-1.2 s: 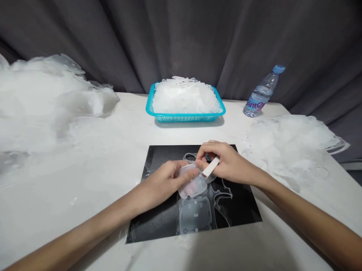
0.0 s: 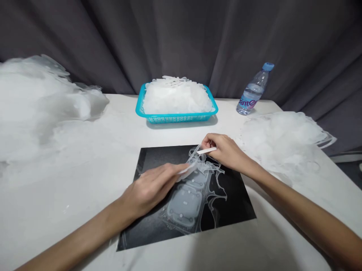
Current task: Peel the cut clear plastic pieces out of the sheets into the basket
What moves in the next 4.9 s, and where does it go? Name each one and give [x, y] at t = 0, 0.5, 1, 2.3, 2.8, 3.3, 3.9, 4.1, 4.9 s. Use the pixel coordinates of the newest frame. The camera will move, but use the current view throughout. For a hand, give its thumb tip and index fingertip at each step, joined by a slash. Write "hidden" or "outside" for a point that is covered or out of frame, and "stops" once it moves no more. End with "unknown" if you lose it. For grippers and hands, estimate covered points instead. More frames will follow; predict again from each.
white craft knife: [206, 151] [213, 168] [209, 171] [222, 189] [224, 189] [210, 180] [206, 159] [208, 153] [207, 145]
clear square plastic piece: [187, 172] [183, 172] [181, 178] [180, 173] [177, 176] [179, 168] [142, 84] hidden hidden
left hand: [176, 177]/[189, 169] [181, 170]/[179, 171] [191, 169]/[187, 171] [180, 180]/[179, 175] [177, 182]/[179, 181] [179, 158]/[172, 161] [151, 76]/[145, 77] [153, 80]/[149, 78] [197, 197]/[195, 171]
right hand: [206, 150]/[205, 150] [196, 166]/[194, 169] [194, 168]/[193, 172] [198, 170]/[199, 171] [198, 171]/[199, 170] [196, 174]/[196, 160] [205, 146]/[204, 148] [211, 141]/[206, 142] [204, 134]/[204, 136]

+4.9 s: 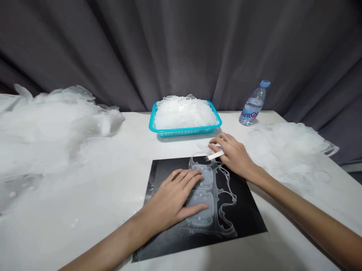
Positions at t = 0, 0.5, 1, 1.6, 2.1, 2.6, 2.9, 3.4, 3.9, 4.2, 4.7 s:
white craft knife: [215, 156] [230, 180] [228, 186] [228, 190] [234, 186] [229, 193] [224, 201] [234, 147] [232, 182] [228, 180] [223, 177]
clear square plastic piece: [204, 178] [204, 178] [204, 178] [204, 178] [204, 178] [204, 178] [204, 178] [201, 155] [189, 174] [192, 176] [191, 178]
clear plastic cutout sheet: [217, 193] [214, 194] [215, 196] [215, 198] [216, 195] [216, 199] [216, 204] [210, 184] [213, 200] [213, 200] [212, 193]
left hand: [208, 207]/[204, 181] [199, 195]/[199, 176] [201, 198]/[199, 174] [201, 197]/[199, 174] [201, 197]/[198, 174] [201, 196]/[197, 174] [201, 196]/[196, 175] [202, 195]/[196, 160] [195, 161]/[205, 179] [203, 174]/[202, 173] [203, 176]/[204, 176]
right hand: [212, 146]/[211, 147] [206, 184]/[207, 186] [205, 188]/[203, 187] [207, 190]/[203, 191] [213, 187]/[212, 190] [207, 189]/[206, 190] [204, 189]/[197, 182] [212, 145]/[213, 153] [203, 177]/[201, 181] [217, 155]/[210, 161] [208, 176]/[204, 160]

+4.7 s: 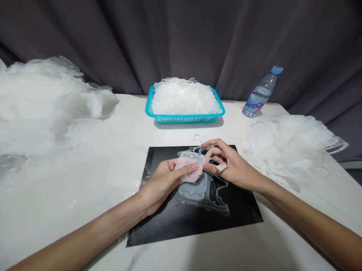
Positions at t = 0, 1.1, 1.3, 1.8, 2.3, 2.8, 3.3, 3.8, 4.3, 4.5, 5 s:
white craft knife: [222, 167] [217, 165] [217, 165] [215, 166] [221, 154] [210, 166] [234, 151] [226, 175] [217, 169] [218, 156] [212, 156]
clear square plastic piece: [190, 166] [193, 182] [192, 183] [196, 172] [192, 171] [195, 177] [194, 170] [193, 165] [192, 165] [190, 164] [155, 91]
clear plastic cutout sheet: [210, 183] [210, 181] [211, 182] [211, 177] [214, 175] [210, 182] [215, 176] [210, 182] [210, 182] [210, 178] [208, 179]
left hand: [202, 165]/[202, 165] [200, 175]/[195, 179] [198, 178]/[196, 175] [203, 193]/[210, 198] [193, 161]/[184, 163] [197, 177]/[202, 177] [193, 163]/[189, 163] [189, 162]/[187, 161] [187, 164]/[187, 164] [186, 161]/[184, 165] [166, 86]/[160, 92]
right hand: [206, 166]/[203, 149] [203, 169]/[203, 171] [201, 171]/[200, 173] [210, 176]/[212, 174] [207, 154]/[204, 150] [206, 168]/[204, 170] [214, 146]/[211, 148] [204, 164]/[206, 165] [214, 169]/[211, 165] [218, 151]/[216, 152] [210, 149]/[207, 147]

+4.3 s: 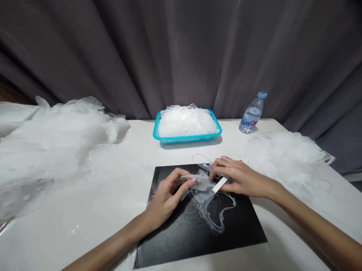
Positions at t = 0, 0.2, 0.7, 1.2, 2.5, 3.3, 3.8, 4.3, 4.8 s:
white craft knife: [219, 185] [220, 173] [214, 173] [211, 180] [243, 189] [245, 202] [245, 208] [244, 219] [249, 217]
clear square plastic piece: [196, 182] [194, 181] [164, 121] hidden hidden hidden hidden hidden hidden
clear plastic cutout sheet: [214, 198] [213, 195] [210, 196] [212, 194] [217, 189] [220, 176] stops
left hand: [191, 182]/[191, 182] [191, 179]/[189, 182] [172, 117]/[168, 121] [178, 119]/[176, 117] [203, 220]/[214, 205] [205, 222]/[218, 201] [209, 225]/[219, 207] [209, 224]/[215, 204] [208, 223]/[218, 203]
right hand: [217, 185]/[213, 182] [220, 168]/[218, 169] [212, 166]/[209, 164] [207, 182]/[204, 171] [226, 182]/[217, 189] [221, 200]/[219, 199] [221, 205]/[215, 204] [219, 204]/[216, 208] [222, 206]/[219, 207]

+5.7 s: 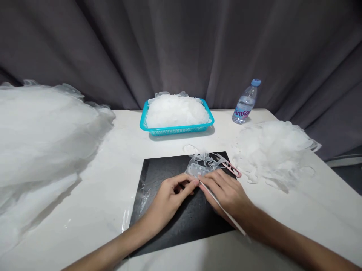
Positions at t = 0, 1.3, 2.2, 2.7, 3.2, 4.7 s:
white craft knife: [224, 210] [244, 192] [216, 187] hidden hidden [218, 196]
clear square plastic piece: [198, 170] [186, 184] [200, 218] [187, 188] [180, 184] [171, 180]
clear plastic cutout sheet: [207, 162] [205, 173] [202, 171] [223, 159] [318, 111] hidden
left hand: [202, 181]/[199, 191] [198, 180]/[195, 179] [223, 234]/[214, 219] [198, 185]/[192, 185] [191, 179]/[187, 179] [181, 181]/[183, 181]
right hand: [203, 185]/[197, 184] [220, 170]/[206, 169] [208, 175]/[208, 180] [243, 144]/[239, 137] [359, 72]/[344, 70] [192, 182]/[189, 180]

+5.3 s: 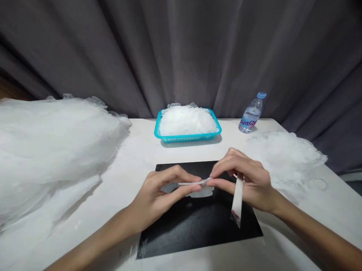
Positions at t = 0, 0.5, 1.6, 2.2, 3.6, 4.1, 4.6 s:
white craft knife: [238, 199] [225, 166] [204, 98] [186, 140] [178, 184] [126, 159] [110, 152]
stack of translucent plastic sheets: [57, 148] [57, 148] [57, 148] [57, 148] outside [6, 167] [9, 178]
left hand: [196, 188]/[198, 185] [202, 177]/[198, 170] [146, 146]/[144, 142] [51, 131]/[41, 131] outside/[3, 109] outside [91, 160]/[48, 137]
right hand: [209, 182]/[213, 180] [206, 166]/[210, 165] [192, 104]/[194, 103] [182, 129]/[182, 131] [171, 171]/[172, 177] [129, 167]/[134, 161] [111, 151]/[114, 153]

